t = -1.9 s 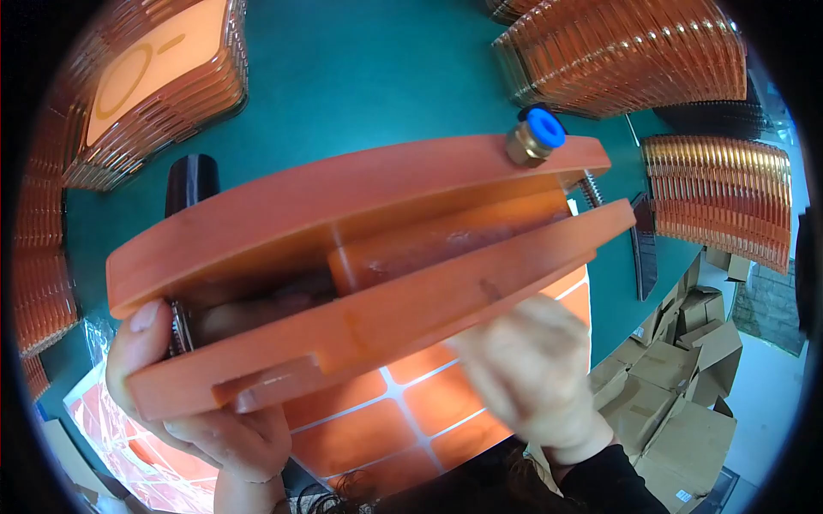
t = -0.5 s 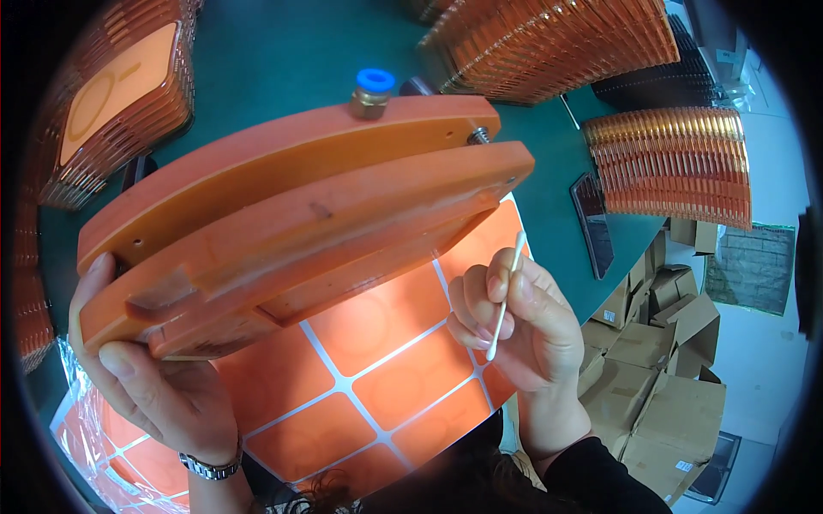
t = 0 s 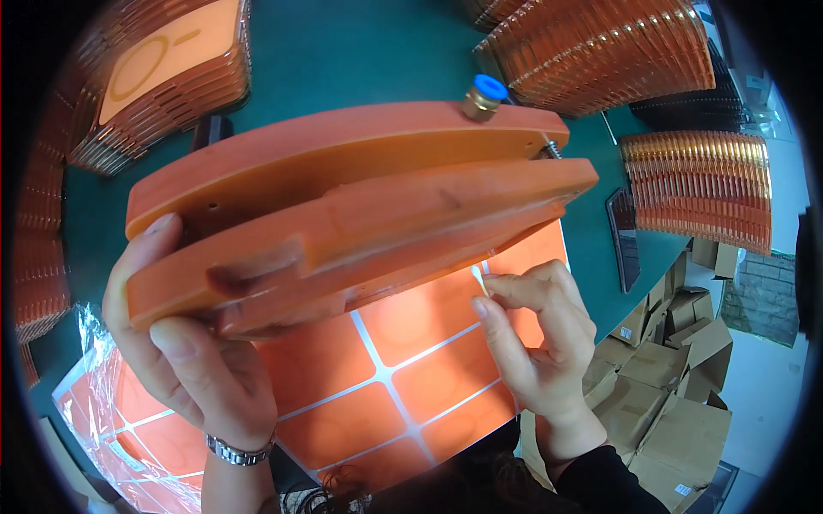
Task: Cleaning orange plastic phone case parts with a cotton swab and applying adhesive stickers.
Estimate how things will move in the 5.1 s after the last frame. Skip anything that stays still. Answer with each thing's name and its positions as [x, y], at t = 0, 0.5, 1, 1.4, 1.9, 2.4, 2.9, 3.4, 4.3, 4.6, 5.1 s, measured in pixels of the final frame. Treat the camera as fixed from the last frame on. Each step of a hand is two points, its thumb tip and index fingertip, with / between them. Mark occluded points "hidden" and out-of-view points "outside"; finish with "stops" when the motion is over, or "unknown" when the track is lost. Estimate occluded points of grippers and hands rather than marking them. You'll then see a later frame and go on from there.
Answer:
orange plastic jig with blue air fitting: [360, 221] [360, 240] [354, 234] [347, 227] [329, 207] [340, 213] [350, 218] [347, 213] [361, 237] [358, 252] [376, 271]
white cotton swab: [481, 283] [385, 322] [488, 285] [391, 306] [410, 202] [454, 190] [440, 268] [542, 176] [378, 315] [490, 262] [487, 269]
left hand: [133, 335]/[137, 223] [150, 372]/[125, 252] unknown
right hand: [480, 308]/[490, 288] [415, 335]/[408, 327] [498, 294]/[498, 291] [414, 322]/[412, 321] [449, 222]/[455, 230] [461, 225]/[466, 226] [453, 299]/[455, 300] [527, 212]/[542, 222] [408, 334]/[407, 332] [489, 297]/[491, 283] [492, 299]/[495, 299]

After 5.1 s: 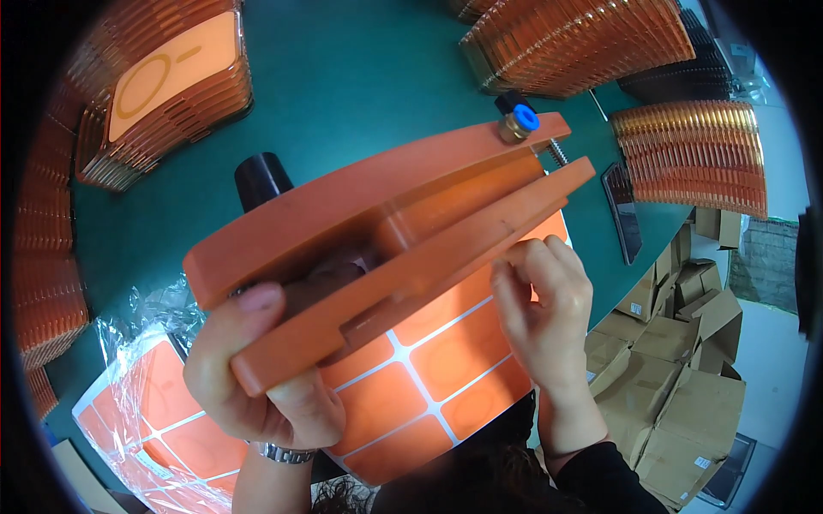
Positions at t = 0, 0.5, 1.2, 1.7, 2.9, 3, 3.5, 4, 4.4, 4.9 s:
orange plastic jig with blue air fitting: [392, 244] [390, 237] [406, 239] [386, 221] [380, 187] [368, 174] [327, 150] [309, 130] [321, 139] [321, 139]
orange rectangular sticker: [487, 397] [487, 397] [487, 397] [487, 397] [487, 397] [487, 397] [487, 397] [487, 397] [487, 397] [492, 427]
left hand: [278, 406]/[248, 294] [261, 374]/[233, 304] [287, 405]/[240, 296] [246, 361]/[212, 271] [239, 249]/[243, 208] [220, 227]/[232, 187] [201, 160]/[223, 142] [184, 145]/[196, 132] [432, 355]/[461, 323] [455, 356]/[462, 317]
right hand: [499, 274]/[501, 273] [480, 283]/[482, 281] [498, 267]/[499, 259] [483, 271]/[483, 262] unknown

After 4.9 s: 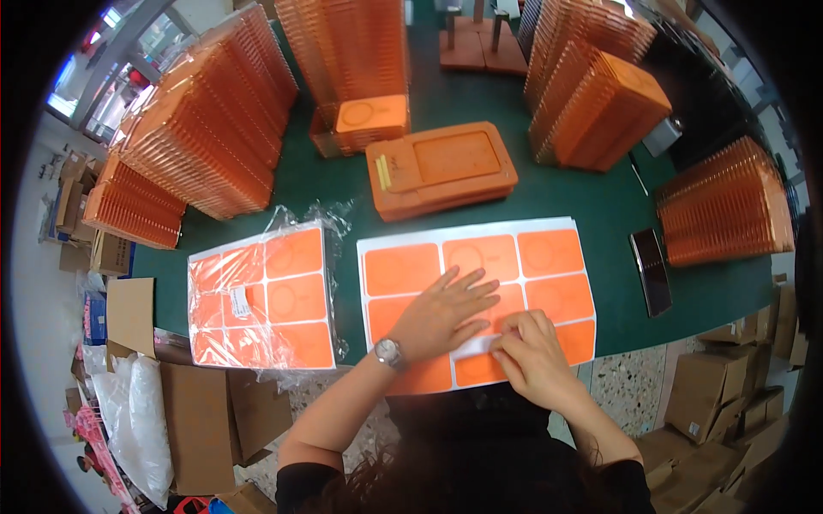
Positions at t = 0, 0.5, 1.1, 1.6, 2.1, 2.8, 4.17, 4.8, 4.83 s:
orange rectangular sticker: [484, 366] [481, 164] [451, 155] [457, 157] [457, 157] [457, 159] [638, 70] stops
orange rectangular sticker: [575, 343] [575, 343] [575, 343] [575, 343] [575, 343] [575, 343] [575, 343] [575, 343] [552, 348]
clear orange phone case with ring: [361, 116] [361, 116] [361, 116] [396, 138] [444, 162] [444, 165] [627, 68] stops
left hand: [482, 322]/[495, 296] [463, 328]/[482, 309] [325, 146]/[319, 136] [356, 178]/[352, 173] [402, 192]/[389, 143] [396, 199]/[373, 155] [467, 305]/[481, 282] [529, 308]/[541, 276] [531, 311]/[542, 278]
right hand: [501, 354]/[502, 349] [513, 196]/[510, 182] [462, 185]/[467, 179] [488, 140]/[493, 150] [490, 131]/[489, 150] [472, 182]/[481, 128] [639, 97]/[639, 37] [560, 340]/[562, 328] [561, 340]/[563, 330]

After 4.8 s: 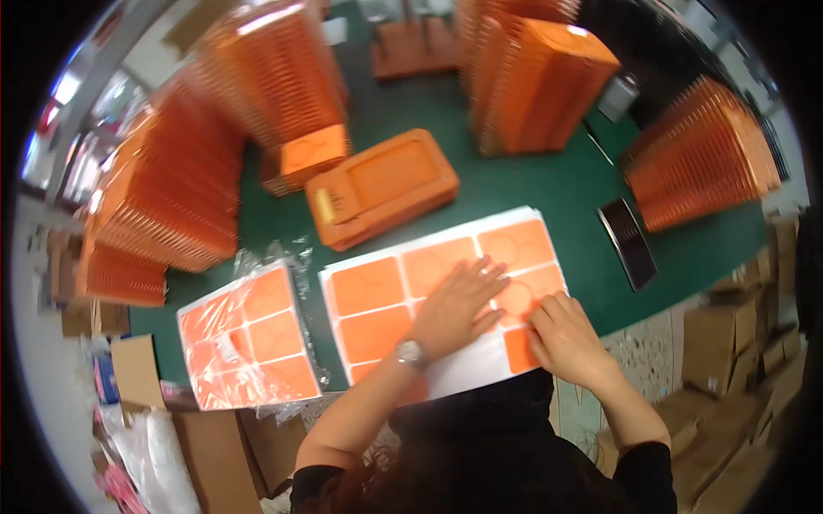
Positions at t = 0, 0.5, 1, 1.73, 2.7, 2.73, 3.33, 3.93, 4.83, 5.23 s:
orange rectangular sticker: [523, 348] [426, 190] [388, 175] [389, 179] [393, 179] [393, 179] [382, 182] [533, 110] [591, 16] [568, 38]
clear orange phone case with ring: [305, 153] [305, 153] [305, 153] [302, 151] [380, 183] [380, 183] [373, 185] [535, 82] [565, 1] [557, 36]
left hand: [502, 311]/[507, 276] [475, 339]/[484, 316] [269, 184]/[266, 174] [276, 190]/[275, 191] [339, 220]/[311, 192] [340, 219]/[312, 191] [350, 232]/[328, 171] [387, 290]/[375, 233] [420, 318]/[411, 275] unknown
right hand: [538, 336]/[538, 325] [480, 234]/[465, 213] [404, 211]/[399, 196] [388, 199]/[393, 198] [417, 140]/[428, 164] [417, 142]/[428, 165] [405, 212]/[387, 141] [639, 110]/[463, 68] [595, 76]/outside [581, 74]/[557, 21]

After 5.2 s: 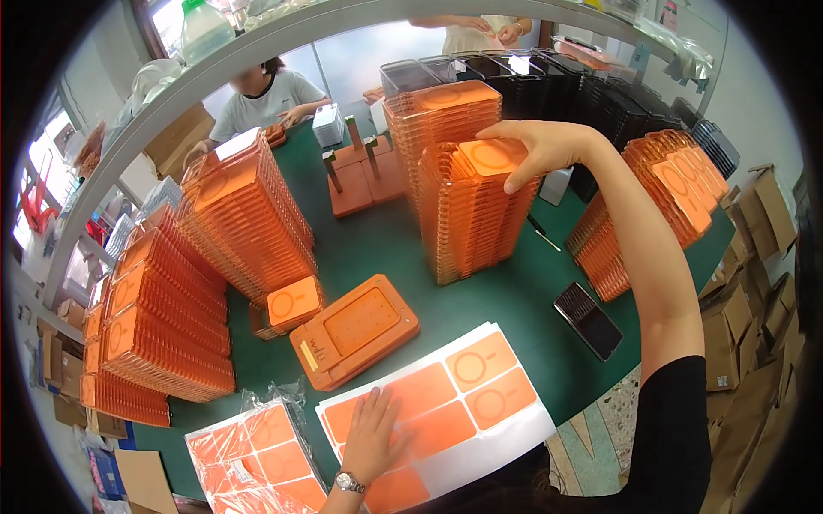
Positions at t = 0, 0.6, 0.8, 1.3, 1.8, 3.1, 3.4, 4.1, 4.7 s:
orange rectangular sticker: [495, 155] [478, 160] [498, 155] stops
orange rectangular sticker: [500, 397] [500, 397] [500, 397] [500, 397] [500, 397] [494, 399] [491, 395] [498, 413] [411, 321]
clear orange phone case with ring: [485, 157] [468, 161] [487, 156] stops
right hand: [511, 193]/[484, 136] [507, 198]/[466, 141] [521, 198]/[494, 135] [508, 411]/[504, 400] [511, 407]/[503, 394] [509, 422]/[506, 414] [513, 419]/[507, 412] [500, 402]/[498, 394] [451, 336]/[440, 331]

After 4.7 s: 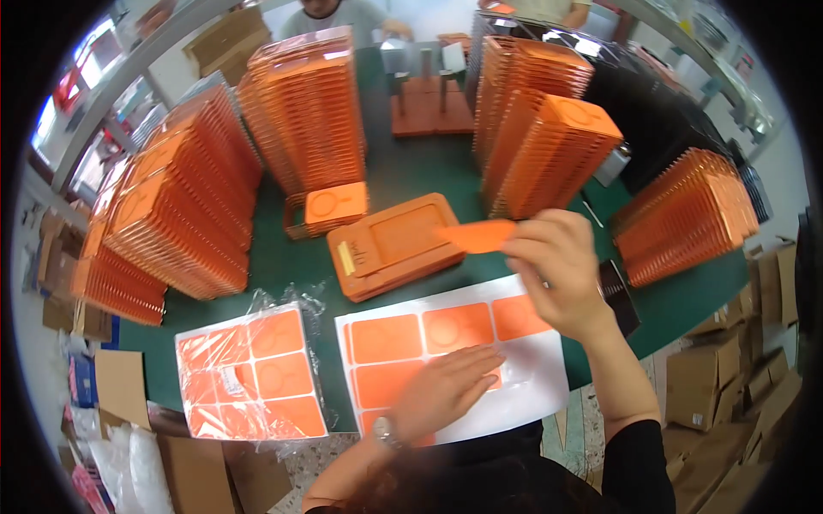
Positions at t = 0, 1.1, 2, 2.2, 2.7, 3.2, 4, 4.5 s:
orange rectangular sticker: [481, 236] [397, 236] [404, 233] [404, 233] [402, 236] [392, 226] [568, 105] [568, 107]
clear orange phone case with ring: [325, 204] [349, 219] [392, 236] [389, 238] [390, 241] [380, 229] [550, 104] [551, 105]
left hand: [492, 383]/[498, 360] [314, 259]/[316, 258] [366, 276]/[335, 224] [363, 280]/[334, 231] [347, 280]/[326, 237] [352, 266]/[316, 213] [445, 377]/[441, 344] [446, 375]/[442, 345]
right hand: [518, 260]/[515, 249] [404, 252]/[411, 255] [440, 192]/[437, 223] [430, 202]/[439, 223] [425, 256]/[425, 205] [401, 270]/[382, 203] [580, 136]/[563, 93] [579, 138]/[562, 92]

